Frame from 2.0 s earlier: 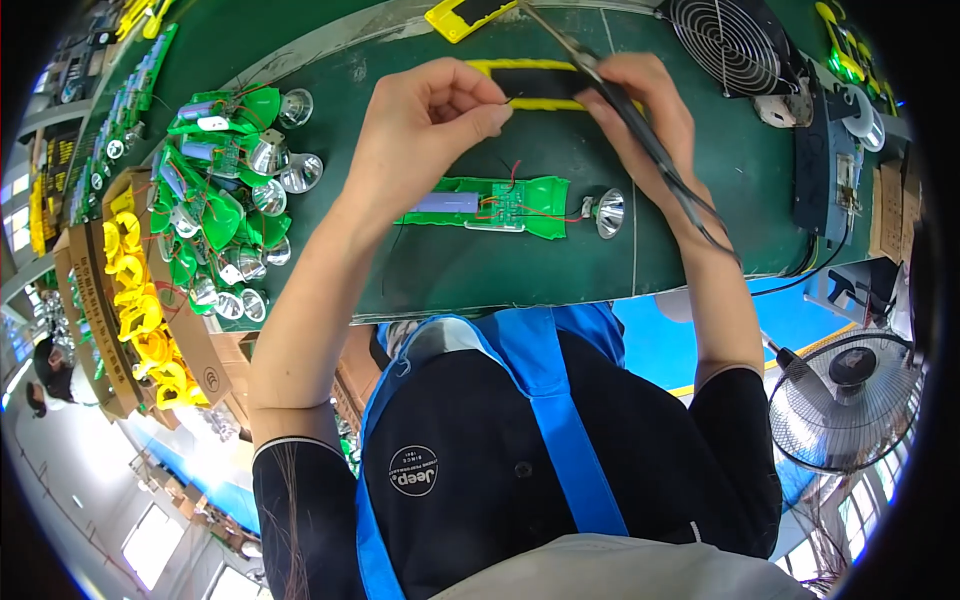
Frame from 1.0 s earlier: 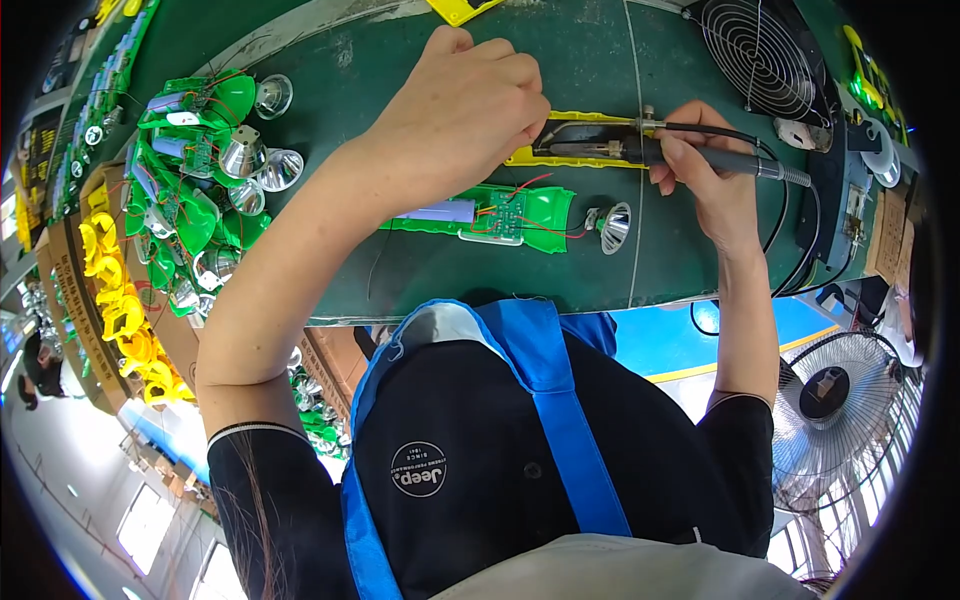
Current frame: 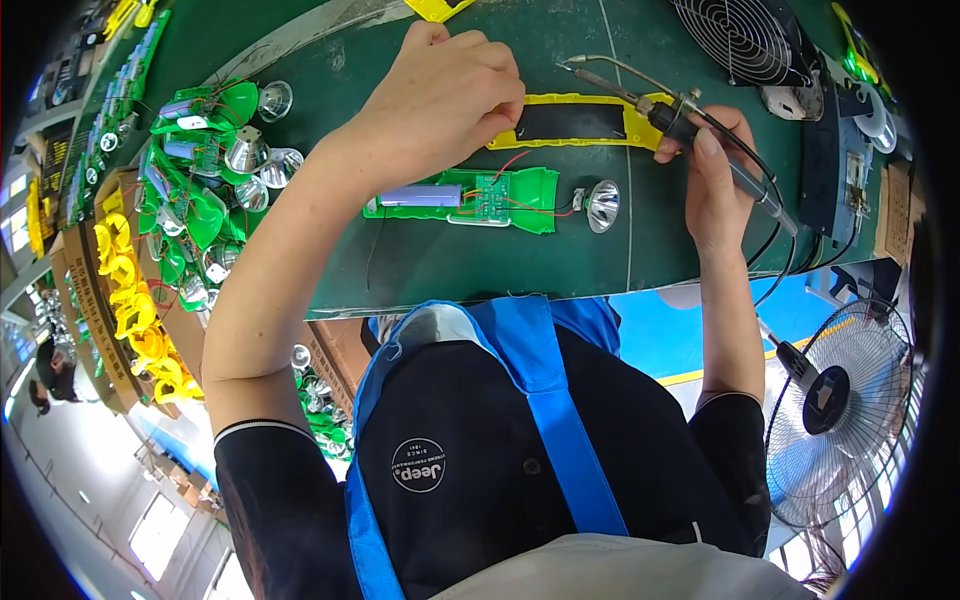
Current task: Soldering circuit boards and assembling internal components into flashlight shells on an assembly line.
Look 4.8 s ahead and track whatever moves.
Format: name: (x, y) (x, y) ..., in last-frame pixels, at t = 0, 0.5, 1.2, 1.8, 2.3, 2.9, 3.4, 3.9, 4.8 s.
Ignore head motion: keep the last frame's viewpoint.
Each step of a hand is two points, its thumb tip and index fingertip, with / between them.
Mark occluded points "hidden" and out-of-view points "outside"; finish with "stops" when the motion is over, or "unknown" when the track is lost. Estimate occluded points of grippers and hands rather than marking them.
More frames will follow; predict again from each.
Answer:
soldering iron with solder feed tube: (686, 132) (718, 138) (694, 128) (679, 149) (705, 160) (720, 154) (718, 134) (704, 179) (651, 192)
yellow flashlight shell with solar panel: (570, 120) (569, 123) (532, 138) (530, 138) (529, 139) (529, 134) stops
short thin black wire: (370, 259) hidden hidden hidden hidden hidden (391, 214) (508, 223) hidden
left hand: (500, 115)/(499, 117) (486, 144)/(493, 133) (538, 151)/(543, 144) (544, 141)/(539, 143) (546, 144)/(539, 144) (534, 146)/(541, 137) (404, 209)/(382, 201) (498, 217)/(502, 210) (508, 202)/(506, 199)
right hand: (701, 135)/(689, 117) (731, 148)/(723, 123) (716, 129)/(694, 110) (682, 136)/(680, 135) (718, 154)/(704, 142) (743, 154)/(721, 139) (755, 149)/(726, 130) (731, 178)/(710, 165) (657, 183)/(656, 171)

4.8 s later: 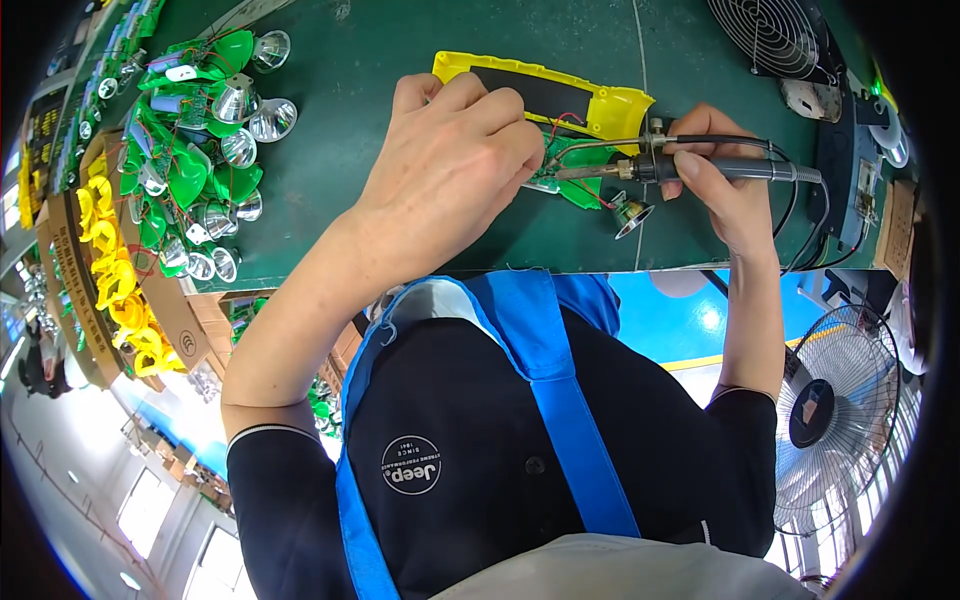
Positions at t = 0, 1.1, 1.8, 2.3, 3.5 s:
soldering iron with solder feed tube: (667, 168) (766, 124) outside (641, 62) (814, 151)
yellow flashlight shell with solar panel: (540, 96) (558, 96) (473, 95) outside hidden
green flashlight shell with battery, circuit board and reflector: (525, 159) (525, 159) (522, 132) outside hidden
yellow flashlight shell with solar panel: hidden hidden outside (566, 35) outside
left hand: (517, 165)/(516, 161) (522, 112)/(528, 99) (407, 171)/(397, 124) outside (451, 142)/(457, 70)
right hand: (675, 158)/(673, 148) (787, 153)/(776, 105) outside (623, 60)/(646, 25) (770, 170)/(838, 151)

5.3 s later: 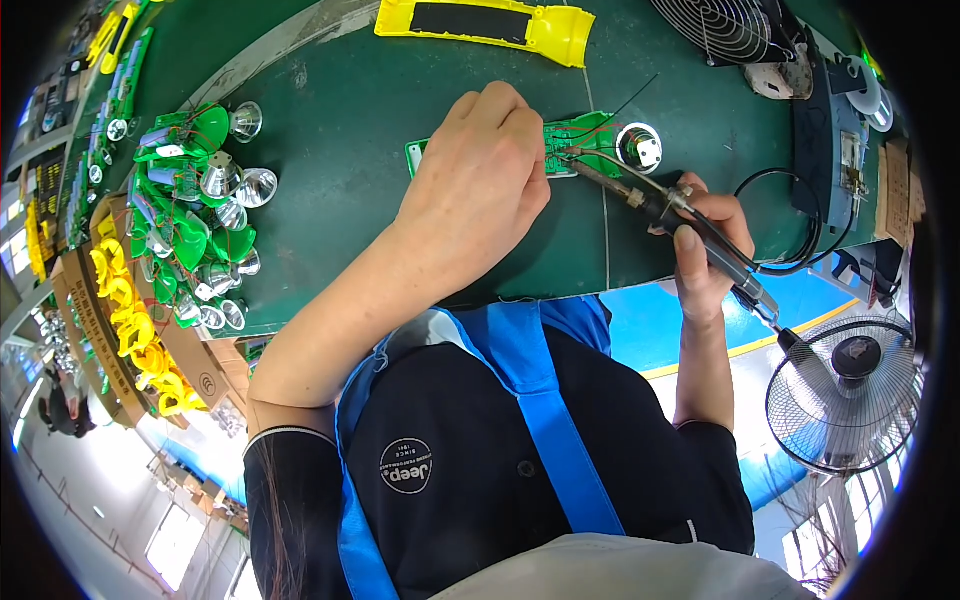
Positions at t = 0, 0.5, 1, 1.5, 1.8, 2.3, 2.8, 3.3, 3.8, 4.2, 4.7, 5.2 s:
soldering iron with solder feed tube: (675, 222) (875, 320) (678, 209) (686, 214) (705, 200) (709, 143) (705, 146) (714, 111) (682, 169) (623, 224) (623, 228) (656, 208)
green flashlight shell with battery, circuit board and reflector: hidden (520, 150) (524, 152) (524, 151) (525, 152) (517, 158) (497, 170) (477, 183) (465, 197) stops
right hand: (679, 227)/(687, 208) (861, 349)/(888, 332) (693, 205)/(685, 194) (698, 212)/(691, 198) (722, 211)/(712, 186) (727, 173)/(733, 135) (729, 173)/(723, 125) (731, 137)/(729, 94) (730, 197)/(696, 148) (635, 218)/(633, 200) (627, 229)/(633, 206) (679, 214)/(668, 187)

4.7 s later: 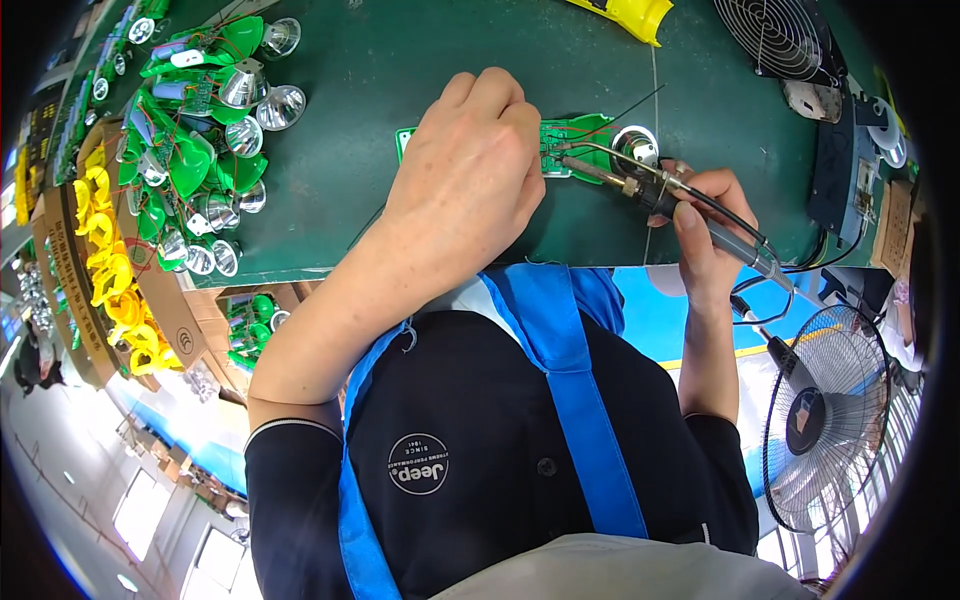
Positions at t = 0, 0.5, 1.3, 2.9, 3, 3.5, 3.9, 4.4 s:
soldering iron with solder feed tube: (672, 206) (707, 191) (734, 60) (681, 130) (684, 132) (706, 121) (715, 123) (718, 122)
yellow flashlight shell with solar panel: (612, 6) (612, 6) (612, 6) (598, 104) stops
green flashlight shell with battery, circuit board and reflector: (522, 148) (521, 149) (500, 173) stops
left hand: (518, 154)/(515, 147) (514, 154)/(514, 148) (581, 136)/(567, 122) (528, 98)/(531, 99) (528, 98)/(531, 99) (527, 97)/(530, 99) (533, 93)/(530, 98) (535, 106)/(539, 100)
right hand: (680, 206)/(681, 187) (730, 199)/(717, 174) (715, 49)/(732, 19) (686, 117)/(683, 111) (688, 118)/(685, 112) (726, 121)/(709, 107) (737, 129)/(719, 108) (739, 128)/(723, 108)

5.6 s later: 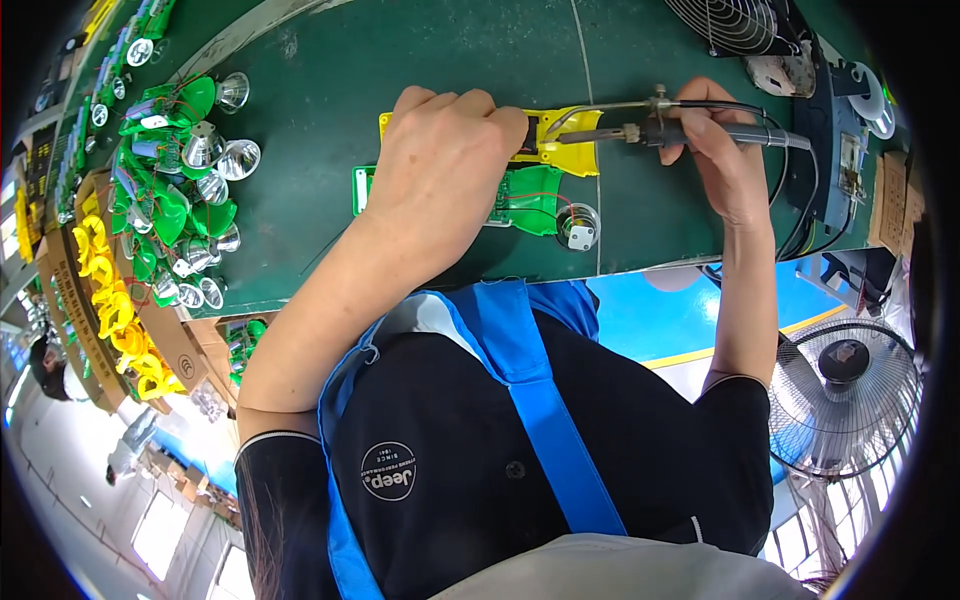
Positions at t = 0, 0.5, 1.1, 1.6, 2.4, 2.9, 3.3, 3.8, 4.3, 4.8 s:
soldering iron with solder feed tube: (675, 132) (658, 134) (701, 132) (639, 152) (684, 121) (692, 160) (652, 174) (628, 191) (630, 203) (632, 205)
short thin black wire: hidden hidden (320, 255) hidden hidden (441, 242) hidden hidden hidden hidden
left hand: (492, 146)/(498, 139) (502, 137)/(497, 142) (505, 135)/(497, 139) (509, 133)/(498, 142) (369, 218)/(337, 212) (436, 218)/(442, 205) (466, 208)/(466, 207) stops
right hand: (691, 111)/(677, 115) (658, 122)/(655, 115) (720, 132)/(698, 113) (626, 175)/(648, 137) (709, 136)/(695, 108) (721, 178)/(704, 149) (670, 158)/(649, 156) (637, 175)/(632, 169) (638, 192)/(636, 180) (647, 198)/(639, 181)

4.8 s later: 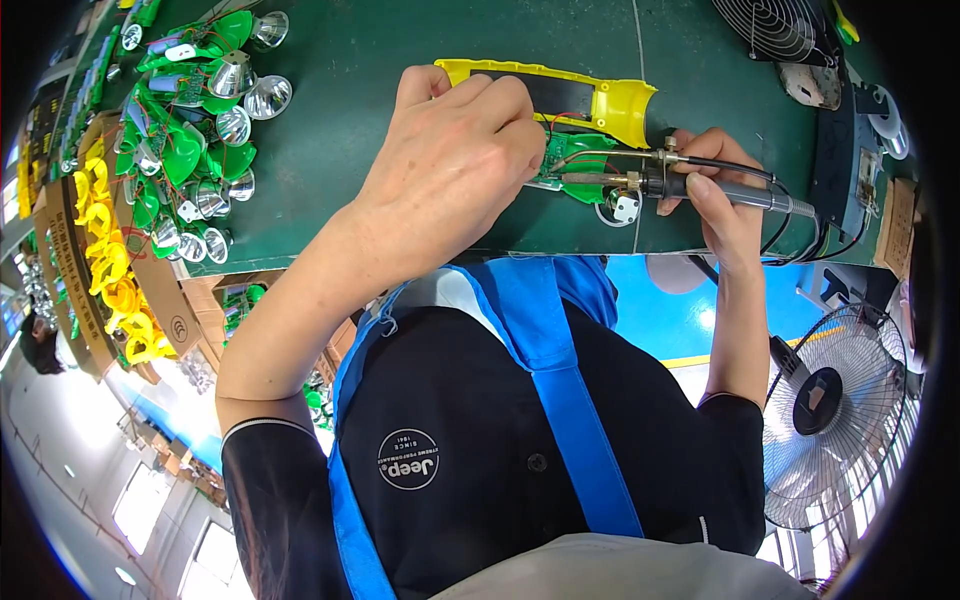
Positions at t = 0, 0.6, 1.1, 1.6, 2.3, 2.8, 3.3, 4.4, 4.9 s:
soldering iron with solder feed tube: (675, 184) (714, 183) (739, 169) (745, 181) (715, 97) (683, 107) (680, 110) (739, 152) (744, 163)
yellow flashlight shell with solar panel: (543, 94) (543, 94) (550, 101) outside hidden hidden hidden hidden hidden
green flashlight shell with battery, circuit board and reflector: (526, 159) (526, 159) (526, 159) outside outside hidden hidden hidden hidden
left hand: (517, 160)/(515, 159) (518, 162)/(515, 161) (505, 93)/(496, 52) outside (81, 228)/(48, 214) (119, 237)/(99, 195) (136, 127)/(111, 94) (328, 25)/outside (447, 47)/outside
right hand: (692, 177)/(681, 163) (741, 183)/(719, 167) (773, 188)/(749, 163) (773, 195)/(752, 167) (742, 116)/(721, 90) (674, 102)/(682, 86) (670, 93)/(666, 86) (742, 131)/(735, 118) (767, 183)/(759, 154)

